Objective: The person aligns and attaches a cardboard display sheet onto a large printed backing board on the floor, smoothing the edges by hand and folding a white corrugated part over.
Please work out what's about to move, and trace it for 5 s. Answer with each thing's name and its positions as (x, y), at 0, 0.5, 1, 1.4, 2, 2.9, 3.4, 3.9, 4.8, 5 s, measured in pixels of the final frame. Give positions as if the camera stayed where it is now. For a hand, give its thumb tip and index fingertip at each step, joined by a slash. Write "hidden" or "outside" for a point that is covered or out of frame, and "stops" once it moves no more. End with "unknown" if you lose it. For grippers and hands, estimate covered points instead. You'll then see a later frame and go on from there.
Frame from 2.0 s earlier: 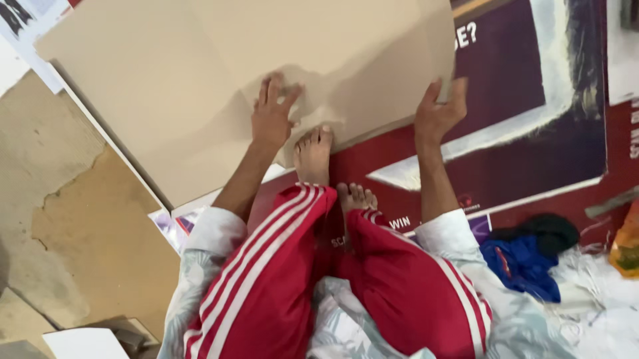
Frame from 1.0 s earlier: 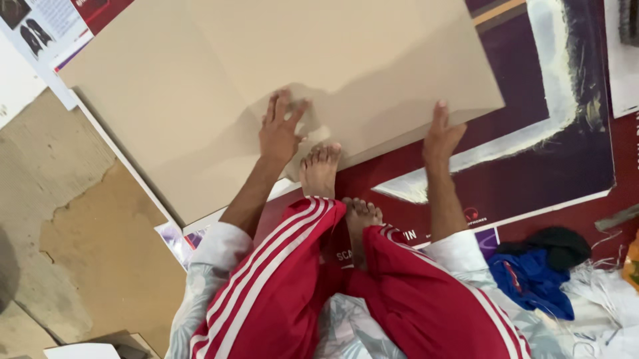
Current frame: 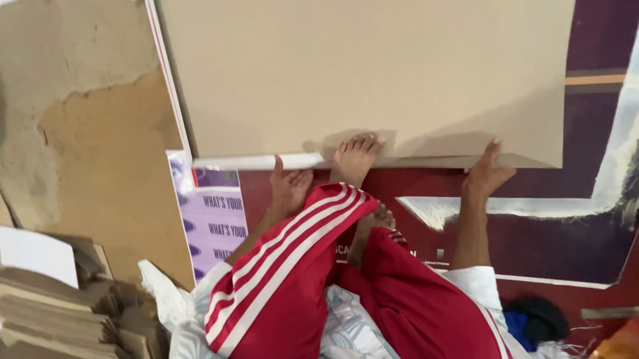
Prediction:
stack of large brown cardboard sheets with white flaps: (359, 50) (356, 54) (355, 60) (355, 50) (377, 60) (362, 52) (370, 57) (371, 51) (376, 57) (379, 55)
left hand: (275, 160)/(301, 171) (304, 168)/(311, 172) (297, 63)/(293, 42) (382, 118)/(421, 77) (383, 134)/(421, 102) (371, 133)/(405, 100) (369, 135)/(404, 99) (367, 129)/(398, 94) (355, 130)/(389, 96) (355, 131)/(389, 96)
right hand: (496, 142)/(504, 143) (497, 145)/(506, 143) (505, 141)/(504, 142) (502, 146)/(510, 144) (508, 153)/(513, 151) (496, 155)/(511, 155) (500, 155)/(505, 153) (494, 149)/(509, 153) (502, 154)/(511, 157) (510, 158)/(520, 152)

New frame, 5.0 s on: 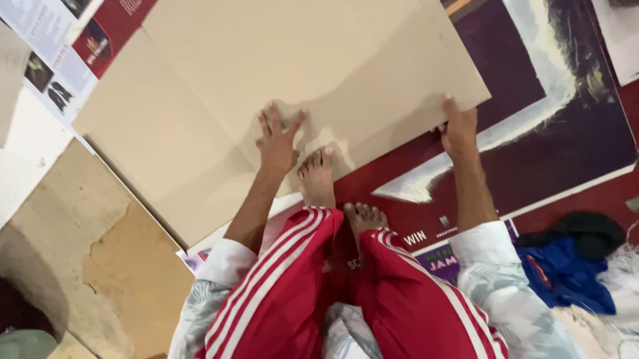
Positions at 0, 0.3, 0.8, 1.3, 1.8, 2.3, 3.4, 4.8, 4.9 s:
stack of large brown cardboard sheets with white flaps: (272, 85) (273, 88) (273, 88) (261, 89) (256, 88) (261, 93) (253, 93) (260, 87) (261, 86)
right hand: (439, 100)/(448, 88) (439, 92)/(451, 98) (440, 97)/(447, 92) (425, 107)/(427, 93) (398, 106)/(406, 108) (433, 100)/(424, 94) (398, 103)/(409, 104) (453, 79)/(462, 69) (438, 81)/(443, 72)

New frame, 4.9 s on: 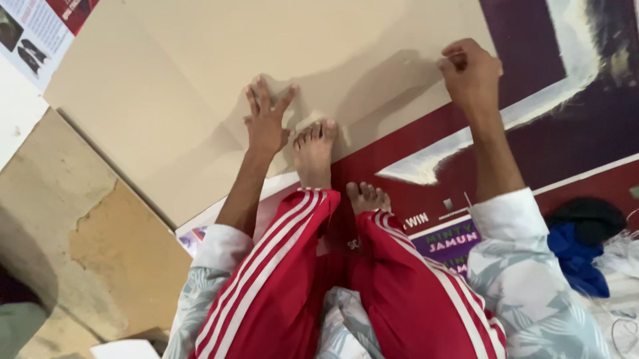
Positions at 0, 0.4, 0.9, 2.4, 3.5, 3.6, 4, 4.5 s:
stack of large brown cardboard sheets with white flaps: (262, 58) (260, 64) (261, 65) (252, 72) (262, 68) (261, 70) (256, 71) (267, 69)
right hand: (453, 57)/(459, 46) (428, 58)/(432, 52) (431, 52)/(437, 50) (389, 84)/(397, 78) (453, 48)/(476, 32) (443, 54)/(460, 37) (443, 58)/(476, 31) (472, 33)/(483, 21)

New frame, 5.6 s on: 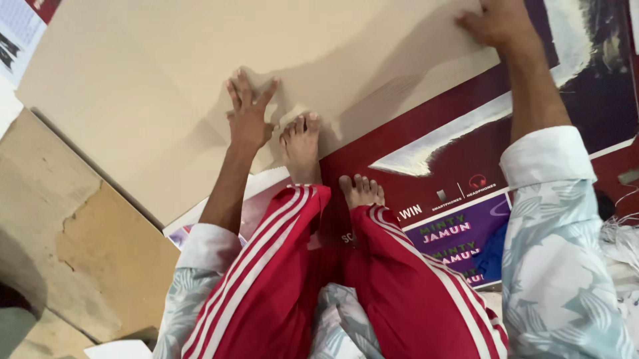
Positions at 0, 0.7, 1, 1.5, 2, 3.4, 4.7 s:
stack of large brown cardboard sheets with white flaps: (255, 55) (256, 69) (256, 69) (265, 76) (248, 69) (259, 45) (243, 60)
left hand: (275, 129)/(277, 79) (293, 145)/(281, 109) (335, 269)/(353, 238) (297, 276)/(309, 255) (221, 138)/(210, 118) (217, 120)/(219, 106) (229, 122)/(228, 107)
right hand: (457, 19)/(469, 7) (373, 109)/(365, 112) (374, 104)/(369, 113) (401, 111)/(399, 105) (313, 166)/(313, 170) (256, 183)/(279, 185) (270, 180)/(289, 185)

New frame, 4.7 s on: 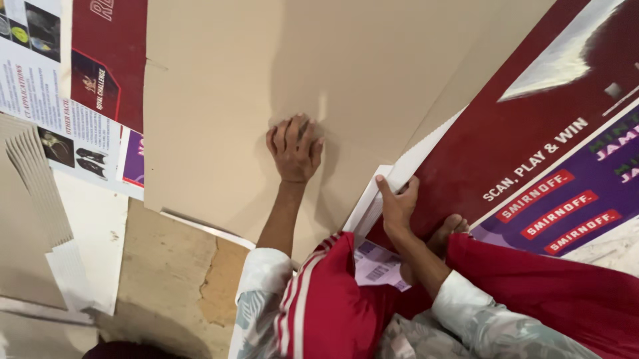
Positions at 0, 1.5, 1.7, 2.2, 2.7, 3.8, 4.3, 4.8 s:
stack of large brown cardboard sheets with white flaps: (305, 65) (307, 91) (306, 89) (302, 83) (299, 84) (306, 85) (307, 65) (308, 77)
left hand: (321, 137)/(312, 122) (266, 159)/(247, 111) (263, 160)/(246, 111) (258, 158)/(241, 108) (251, 153)/(238, 105) (302, 181)/(308, 127) (299, 178)/(306, 124) (293, 175)/(301, 124)
right hand: (380, 177)/(399, 174) (368, 194)/(399, 194) (366, 191)/(400, 193) (386, 177)/(402, 171) (374, 179)/(406, 176) (375, 185)/(399, 185) (383, 183)/(390, 179) (382, 191)/(387, 185)

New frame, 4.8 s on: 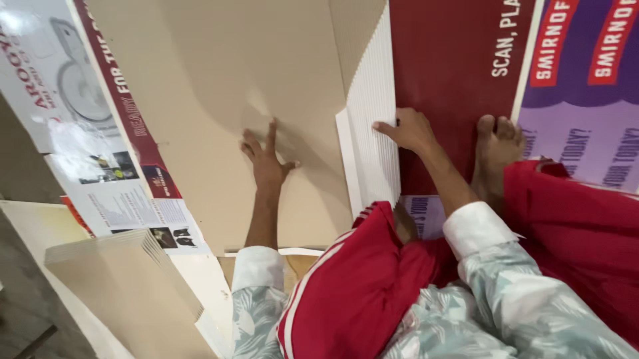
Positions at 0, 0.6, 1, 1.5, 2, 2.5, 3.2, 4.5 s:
stack of large brown cardboard sheets with white flaps: (245, 75) (238, 66) (236, 59) (236, 59) (241, 72) (235, 80) (240, 83) (240, 81)
left hand: (297, 161)/(270, 115) (294, 160)/(265, 111) (293, 161)/(265, 113) (289, 154)/(261, 106) (289, 161)/(260, 114) stops
right hand: (371, 126)/(379, 120) (377, 115)/(390, 124) (376, 107)/(391, 113) (380, 101)/(392, 117) (377, 103)/(386, 112) (381, 84)/(386, 97) (374, 120)/(390, 130) (360, 115)/(366, 112)

